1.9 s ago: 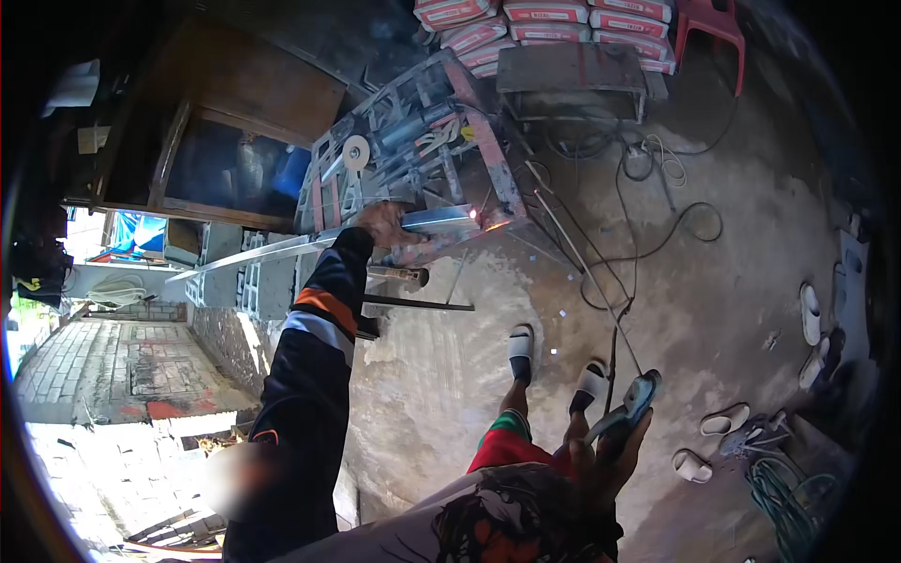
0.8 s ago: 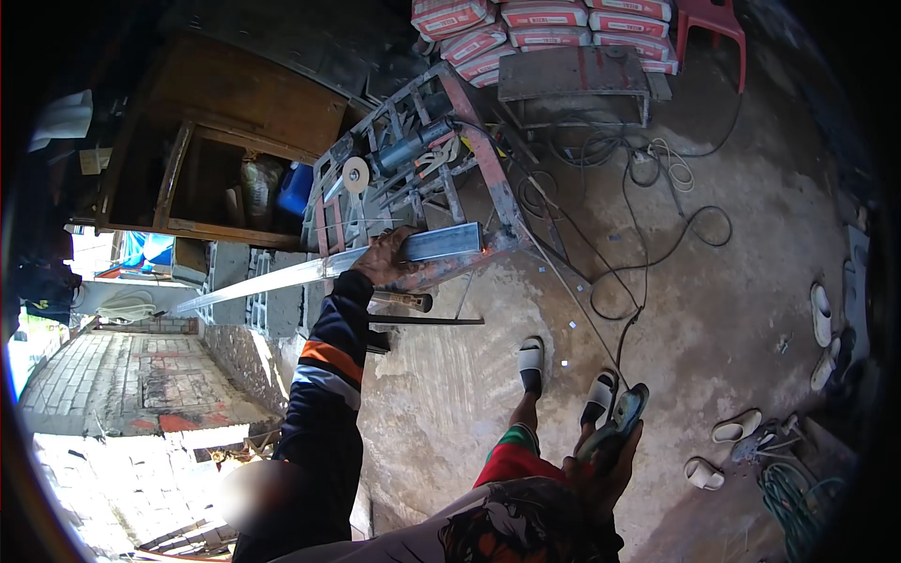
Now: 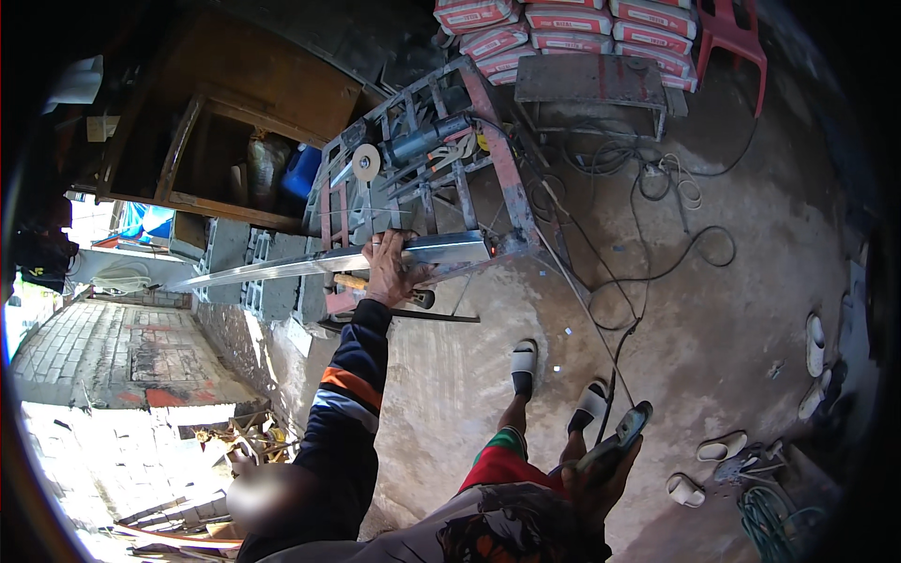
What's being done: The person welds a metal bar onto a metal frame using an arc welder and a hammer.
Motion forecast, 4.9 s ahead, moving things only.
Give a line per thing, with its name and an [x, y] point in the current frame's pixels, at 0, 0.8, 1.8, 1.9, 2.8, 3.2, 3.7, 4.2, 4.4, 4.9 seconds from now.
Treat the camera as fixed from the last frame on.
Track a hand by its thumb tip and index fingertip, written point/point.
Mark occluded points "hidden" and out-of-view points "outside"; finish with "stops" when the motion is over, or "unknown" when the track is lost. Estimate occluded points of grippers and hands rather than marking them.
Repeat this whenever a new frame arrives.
teal electrode holder with electrode: [617, 441] [640, 437] [655, 404] [666, 392] [679, 393] [674, 390] [652, 388] [641, 384] [636, 383] [633, 380]
thin filler rod: hidden hidden [377, 188] [387, 198] [493, 321] [487, 319] [481, 316] stops
left hand: [431, 267]/[413, 239] [405, 245]/[401, 222] [332, 226]/[331, 222] [369, 275]/[366, 273] [507, 364]/[500, 360] [500, 370]/[496, 364] [493, 369]/[489, 362] [486, 371]/[483, 364] stops
right hand: [563, 467]/[644, 438] [589, 464]/[660, 430] [595, 428]/[672, 401] [606, 420]/[680, 386] [654, 429]/[690, 374] [653, 426]/[684, 373] [631, 438]/[666, 375] [615, 438]/[660, 372] [613, 439]/[655, 372] [607, 436]/[653, 368]

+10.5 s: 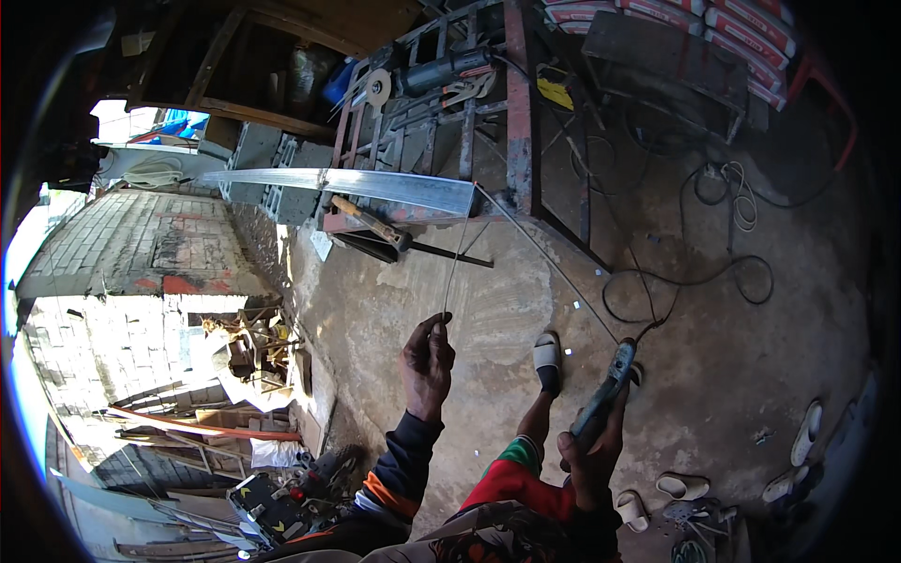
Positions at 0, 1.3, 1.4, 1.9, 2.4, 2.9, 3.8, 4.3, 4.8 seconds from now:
right hand: [561, 438]/[619, 387] [540, 437]/[606, 398] [540, 439]/[607, 399] stops

